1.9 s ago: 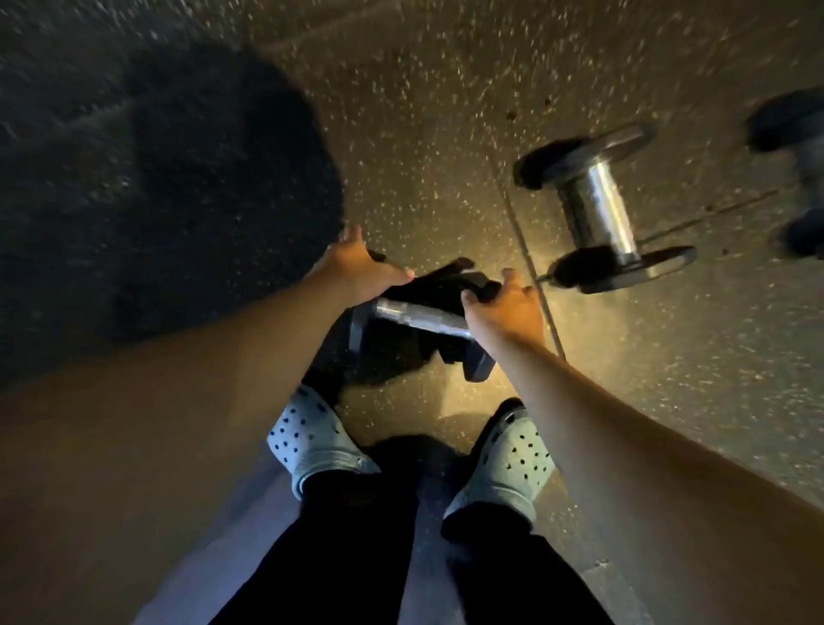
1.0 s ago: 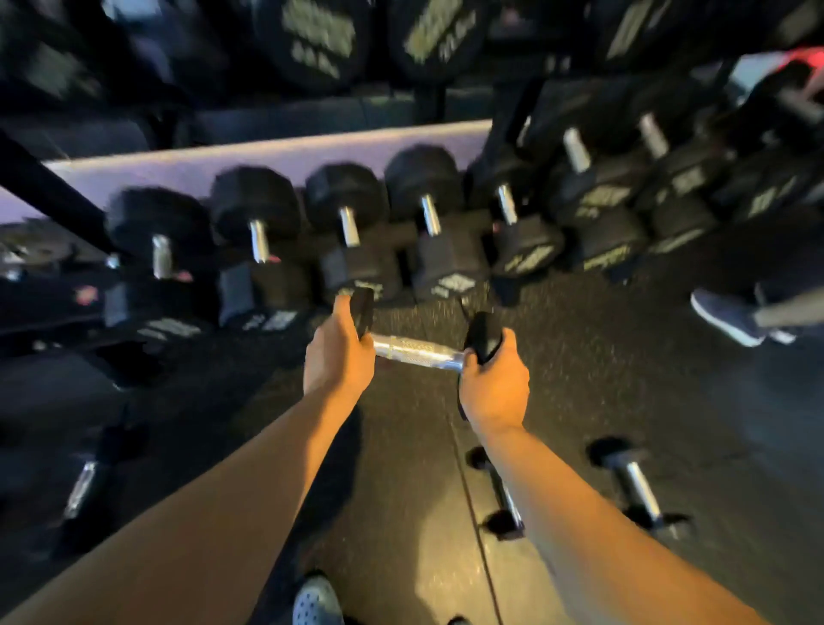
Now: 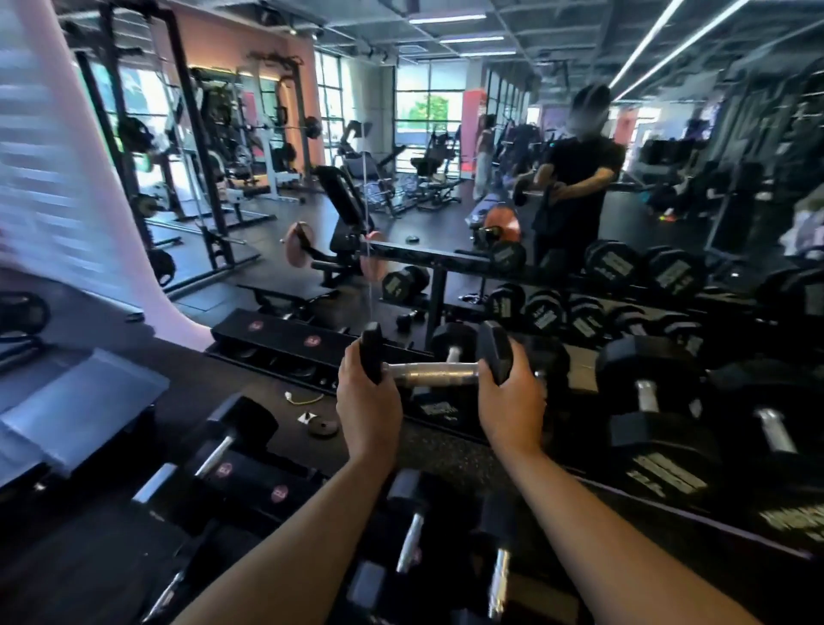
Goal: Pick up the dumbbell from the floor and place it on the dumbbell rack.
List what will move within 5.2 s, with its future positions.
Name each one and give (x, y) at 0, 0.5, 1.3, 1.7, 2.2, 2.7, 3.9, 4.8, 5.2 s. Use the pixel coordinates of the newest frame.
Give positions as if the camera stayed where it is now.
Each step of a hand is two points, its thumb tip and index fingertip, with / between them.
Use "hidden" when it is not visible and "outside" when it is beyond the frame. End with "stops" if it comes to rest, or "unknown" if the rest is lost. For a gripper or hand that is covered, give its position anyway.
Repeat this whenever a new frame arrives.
small black dumbbell with chrome handle: (433, 374) (320, 296) (245, 300) (249, 308) (254, 312) (252, 307) hidden hidden hidden
left hand: (381, 358)/(370, 337) (282, 301)/(270, 287) (227, 309)/(212, 306) (236, 318)/(219, 317) (243, 322)/(225, 321) (248, 311)/(219, 320) (819, 537)/(820, 534) unknown
right hand: (480, 353)/(497, 329) (350, 278)/(359, 261) (264, 283)/(265, 272) (263, 291)/(262, 282) (267, 298)/(268, 290) (267, 285)/(273, 281) outside unknown

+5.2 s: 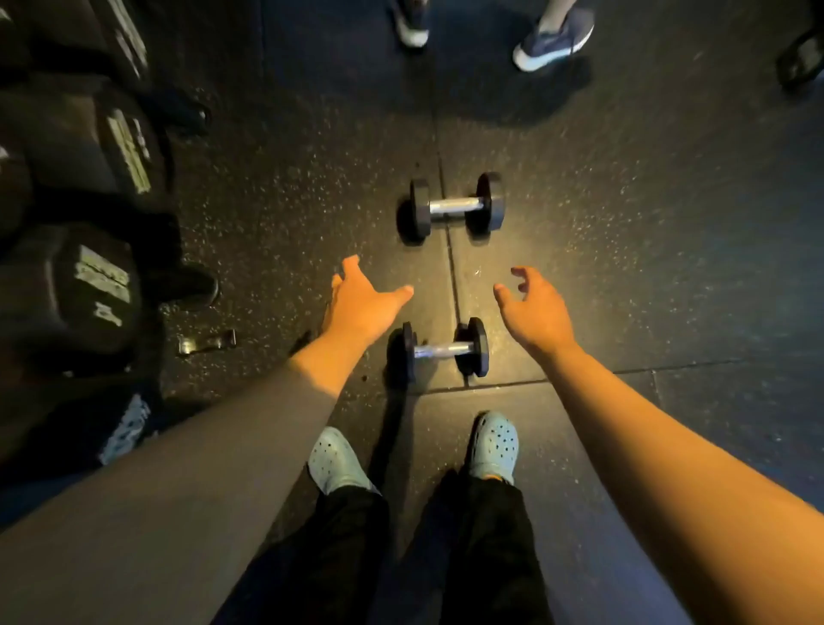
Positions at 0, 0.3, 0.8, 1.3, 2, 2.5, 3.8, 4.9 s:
small black dumbbell with chrome handle: (443, 349) (443, 349) (447, 345) (439, 287) hidden hidden hidden hidden
left hand: (412, 283)/(356, 257) (430, 310)/(388, 299) (415, 341)/(406, 337) (394, 290)/(393, 277) unknown
right hand: (495, 284)/(510, 272) (475, 307)/(487, 298) (472, 335)/(478, 331) (476, 274)/(483, 267) unknown

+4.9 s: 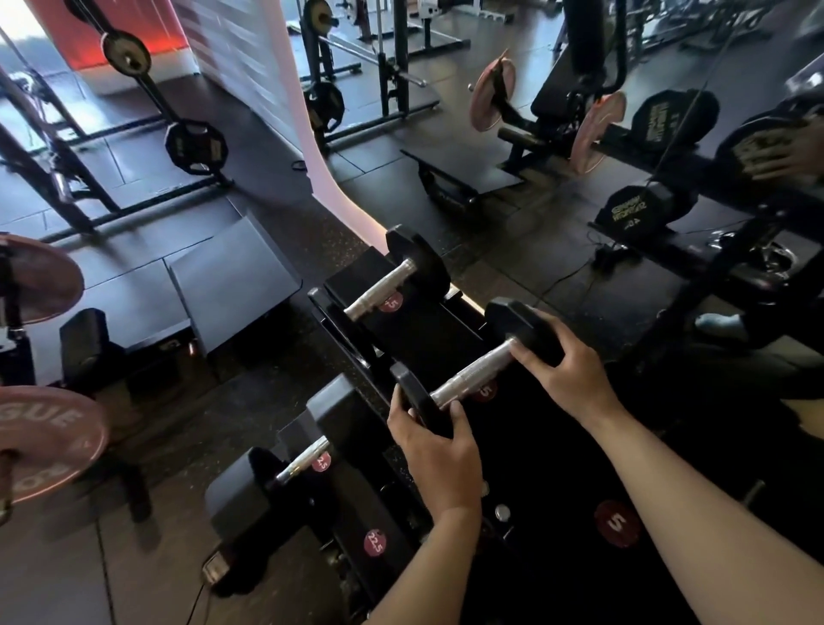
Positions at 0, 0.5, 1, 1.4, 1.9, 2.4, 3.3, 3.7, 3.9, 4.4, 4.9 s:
left hand: (459, 398)/(404, 380) (446, 333)/(391, 306) outside unknown
right hand: (513, 346)/(521, 312) (759, 362)/(721, 332) unknown

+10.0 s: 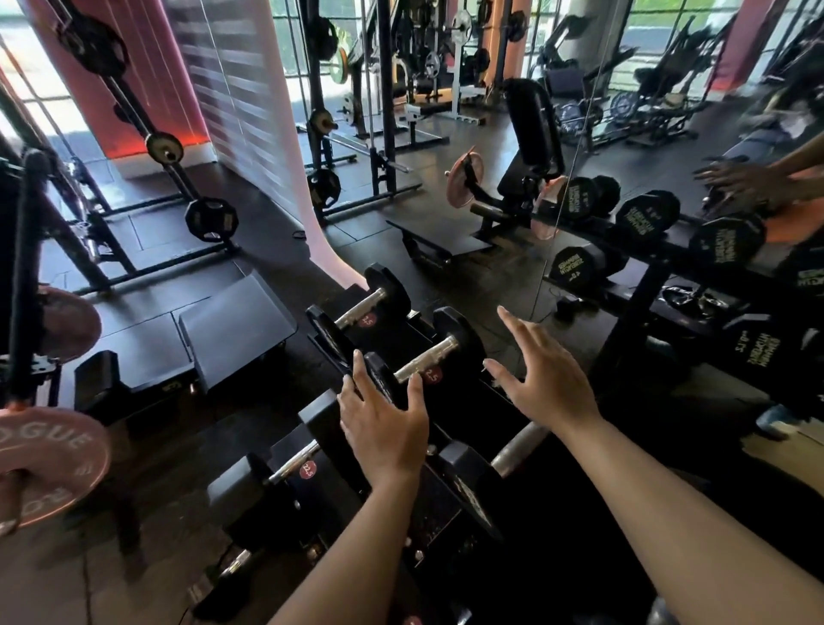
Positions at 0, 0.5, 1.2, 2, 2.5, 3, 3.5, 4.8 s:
left hand: (421, 376)/(359, 351) (356, 310)/(316, 294) (338, 319)/(321, 303) (379, 317)/(325, 306) (392, 368)/(375, 349) (394, 373)/(375, 359) (457, 373)/(395, 342) (484, 449)/(490, 459)
right hand: (489, 362)/(507, 308) (396, 296)/(409, 261) (364, 289)/(372, 264) (416, 302)/(424, 273) (454, 340)/(439, 306) (442, 334)/(432, 307) (497, 353)/(508, 313) (550, 403)/(540, 365)

